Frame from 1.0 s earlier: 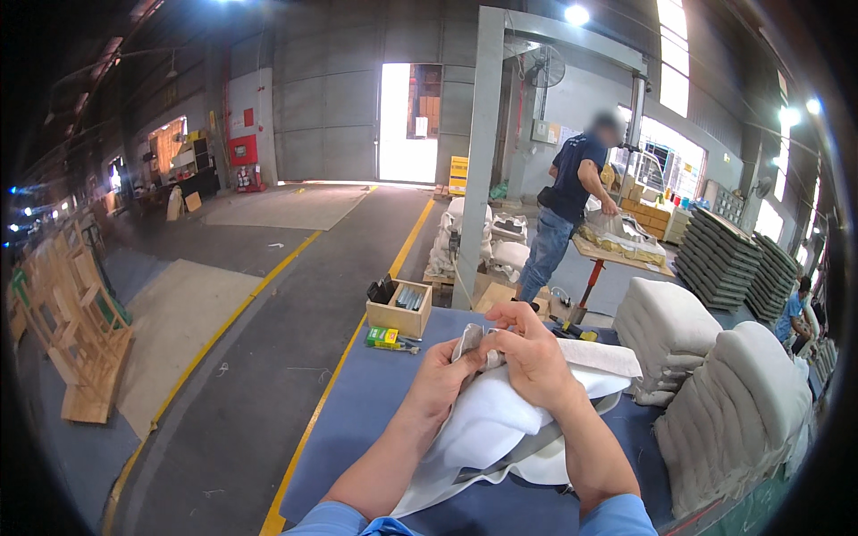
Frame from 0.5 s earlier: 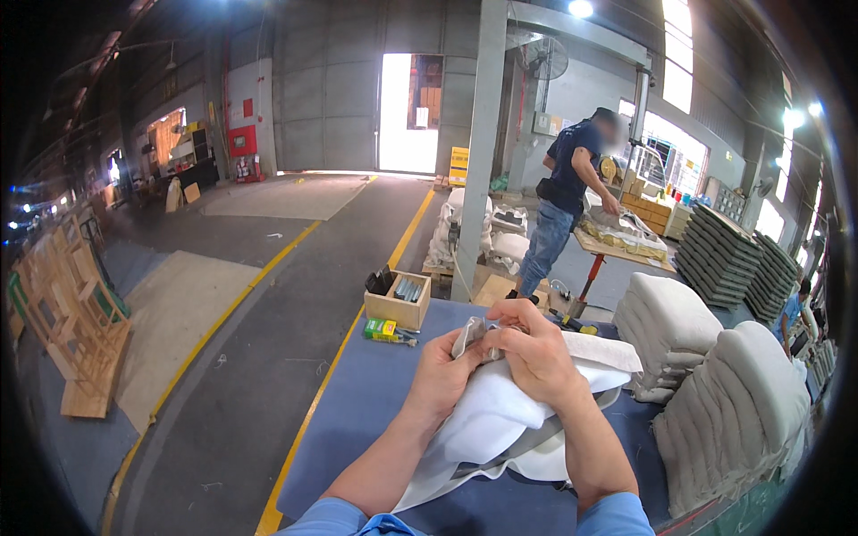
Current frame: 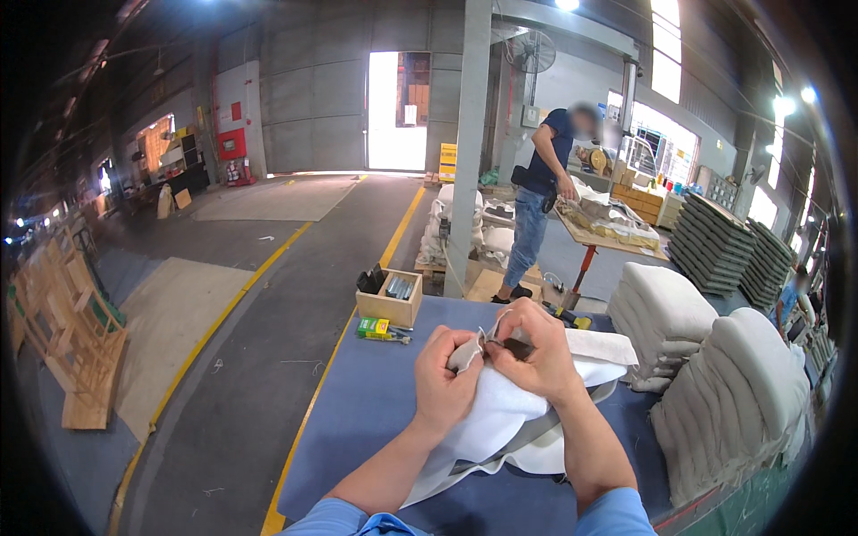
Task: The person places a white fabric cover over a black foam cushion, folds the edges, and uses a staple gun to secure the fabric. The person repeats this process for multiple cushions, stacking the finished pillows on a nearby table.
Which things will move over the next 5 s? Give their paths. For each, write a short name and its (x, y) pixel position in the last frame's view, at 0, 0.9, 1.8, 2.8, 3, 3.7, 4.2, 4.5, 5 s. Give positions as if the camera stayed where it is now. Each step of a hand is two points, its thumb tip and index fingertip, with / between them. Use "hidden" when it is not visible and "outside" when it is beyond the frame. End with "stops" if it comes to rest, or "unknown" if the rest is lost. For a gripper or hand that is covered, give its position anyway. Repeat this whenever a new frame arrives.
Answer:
padded cushion with off-white fabric cover: (509, 405) (486, 402) (476, 403) (475, 408) (476, 388) (491, 384) stops
left hand: (478, 347)/(476, 343) (448, 378)/(450, 364) (449, 377)/(449, 368) (468, 415)/(452, 399) (474, 387)/(459, 366) (489, 402)/(470, 385) (475, 397)/(466, 379) stops
right hand: (494, 349)/(501, 337) (484, 376)/(468, 363) (464, 395)/(468, 362) (467, 407)/(473, 396) (475, 371)/(477, 360) (487, 375)/(495, 368) (490, 370)/(494, 361) (491, 367)/(494, 357) (492, 365)/(499, 354)

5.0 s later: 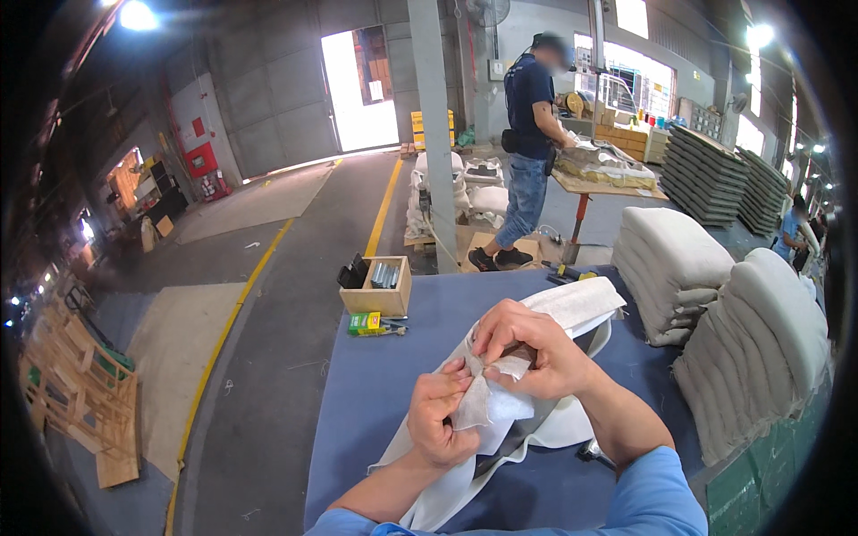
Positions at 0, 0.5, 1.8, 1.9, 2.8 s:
padded cushion with off-white fabric cover: (499, 399) (502, 395) (521, 389) (521, 391) (522, 405)
left hand: (474, 408)/(460, 396) (472, 374)/(451, 376) (500, 406)/(501, 366) (500, 407)/(501, 371) (500, 420)/(509, 392)
right hand: (488, 377)/(495, 364) (503, 365)/(505, 349) (526, 368)/(534, 364) (526, 372)/(537, 367) (509, 378)/(528, 362)

